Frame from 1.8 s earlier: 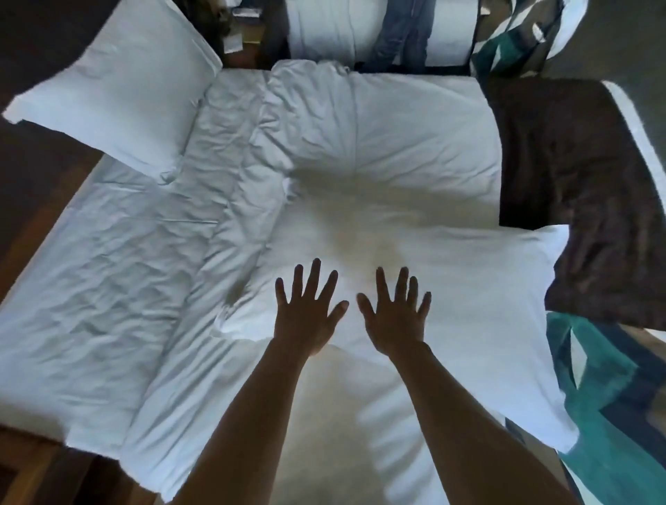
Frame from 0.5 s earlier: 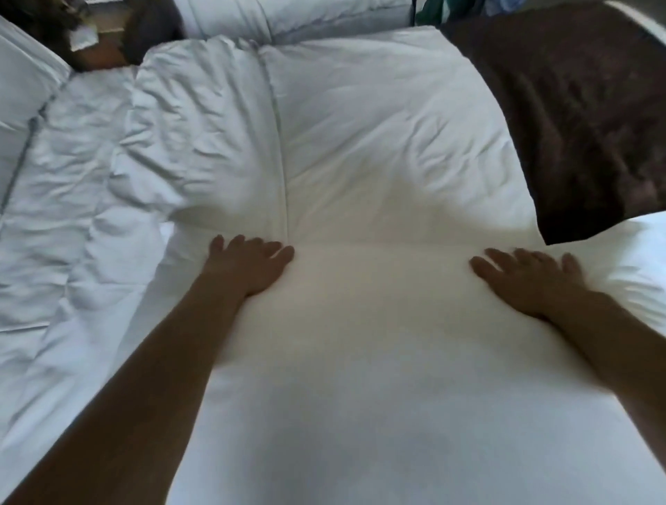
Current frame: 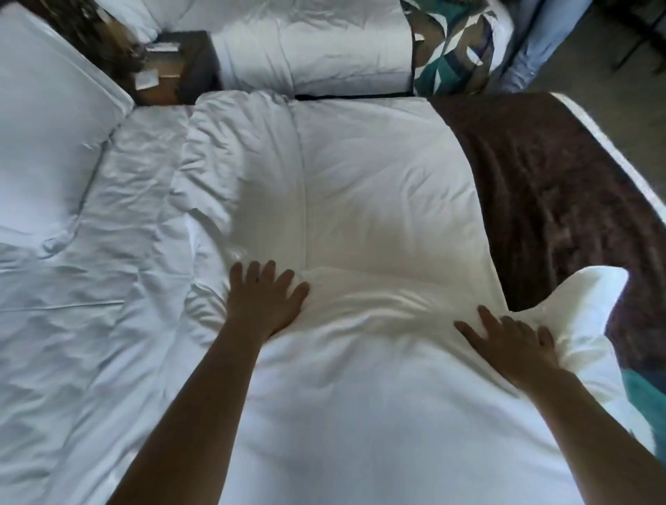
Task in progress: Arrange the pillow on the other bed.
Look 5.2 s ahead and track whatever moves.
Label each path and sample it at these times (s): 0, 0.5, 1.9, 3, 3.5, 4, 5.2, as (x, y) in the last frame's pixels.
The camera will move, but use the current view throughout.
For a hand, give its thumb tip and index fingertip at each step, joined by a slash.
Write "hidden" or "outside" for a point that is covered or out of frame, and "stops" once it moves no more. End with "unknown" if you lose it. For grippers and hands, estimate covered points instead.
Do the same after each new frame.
white pillow: (401, 385) outside outside outside outside outside outside
left hand: (304, 285)/(292, 272) (215, 497)/(212, 417) outside outside/(211, 500) unknown
right hand: (462, 331)/(477, 308) outside/(608, 493) outside outside outside outside outside/(654, 496)

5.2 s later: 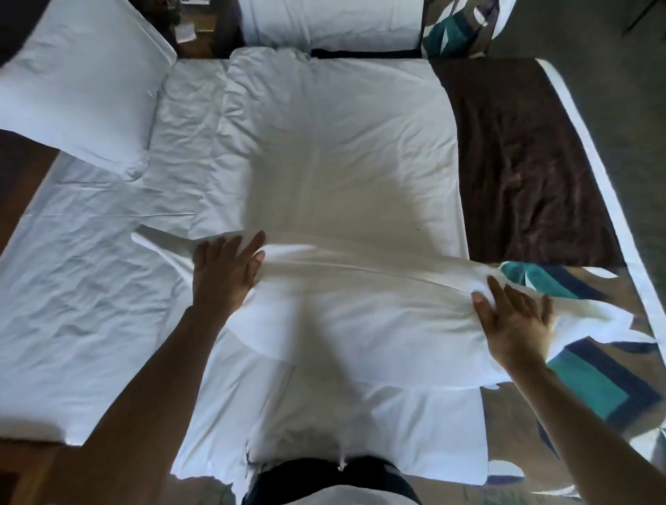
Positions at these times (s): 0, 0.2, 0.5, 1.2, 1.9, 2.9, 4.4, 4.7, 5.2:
white pillow: (369, 310) (368, 314) (360, 350) (194, 472) outside outside outside outside outside
left hand: (257, 252)/(255, 233) (254, 259)/(252, 240) (230, 299)/(227, 278) outside outside outside outside outside outside
right hand: (480, 298)/(495, 282) (484, 300)/(494, 286) (491, 342)/(499, 320) (373, 377)/(386, 337) (77, 222)/(80, 203) outside outside outside outside

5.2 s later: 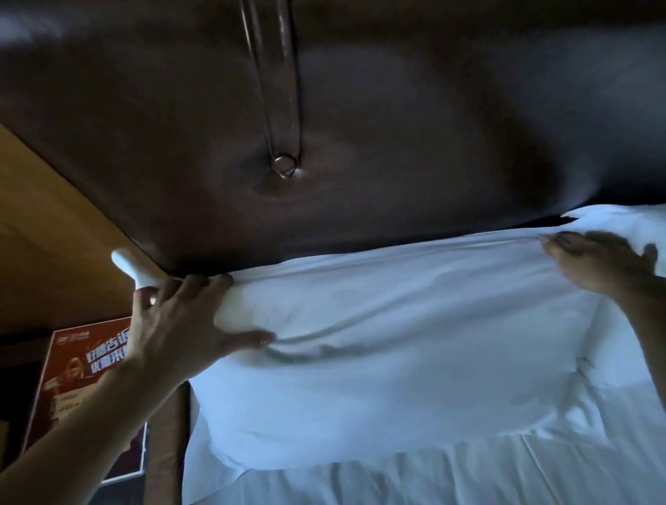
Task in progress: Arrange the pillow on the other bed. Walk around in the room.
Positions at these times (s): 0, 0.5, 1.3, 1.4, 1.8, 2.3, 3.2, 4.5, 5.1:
white pillow: (390, 349) (373, 345) (358, 359) (358, 359) (358, 359) (358, 359) hidden hidden hidden
left hand: (273, 339)/(228, 287) (200, 313)/(127, 289) outside outside outside unknown
right hand: (544, 241)/(554, 237) (524, 343)/(543, 320) outside outside outside unknown

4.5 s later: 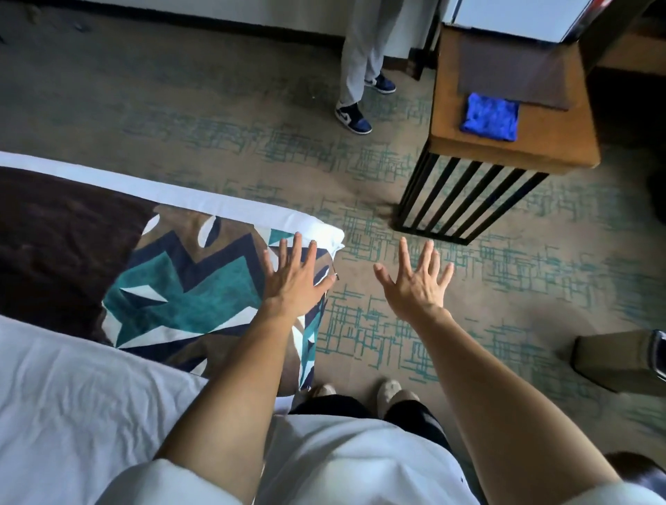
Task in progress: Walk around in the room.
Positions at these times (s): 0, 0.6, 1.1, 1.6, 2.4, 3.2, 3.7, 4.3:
left hand: (333, 270)/(312, 237) (376, 204)/(350, 181) (367, 170)/(338, 155) (320, 118)/(292, 107) (248, 89)/(220, 96) (172, 74)/(145, 88) (99, 63)/(69, 74) (38, 48)/(11, 66)
right hand: (379, 265)/(405, 240) (431, 189)/(447, 170) (409, 153)/(421, 135) (347, 95)/(357, 81) (266, 68)/(264, 55) (177, 50)/(172, 42) (97, 46)/(95, 36) (47, 34)/(45, 28)

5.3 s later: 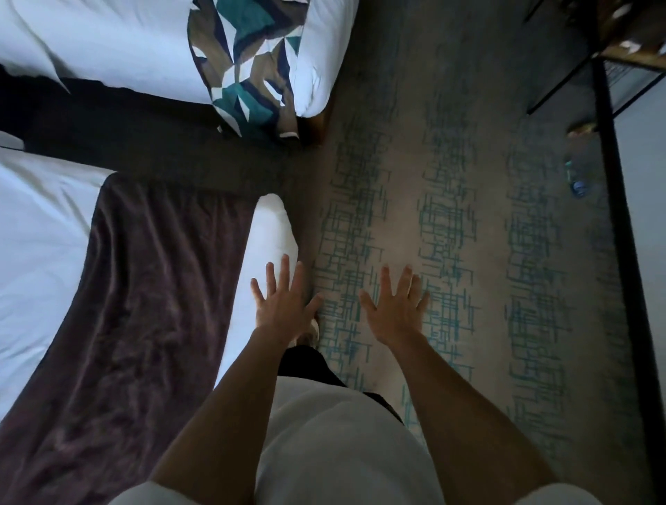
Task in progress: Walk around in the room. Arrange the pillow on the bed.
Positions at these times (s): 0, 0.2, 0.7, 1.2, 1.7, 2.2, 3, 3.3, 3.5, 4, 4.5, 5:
left hand: (323, 291)/(299, 259) (312, 254)/(293, 225) (307, 192)/(287, 172) (306, 104)/(280, 95) (250, 68)/(227, 62) (157, 34)/(128, 38) outside/(14, 11) outside outside outside outside outside
right hand: (363, 290)/(388, 266) (348, 251)/(374, 231) (331, 184)/(351, 168) (326, 95)/(334, 80) (263, 39)/(269, 32) (161, 8)/(165, 1) outside outside outside outside outside outside

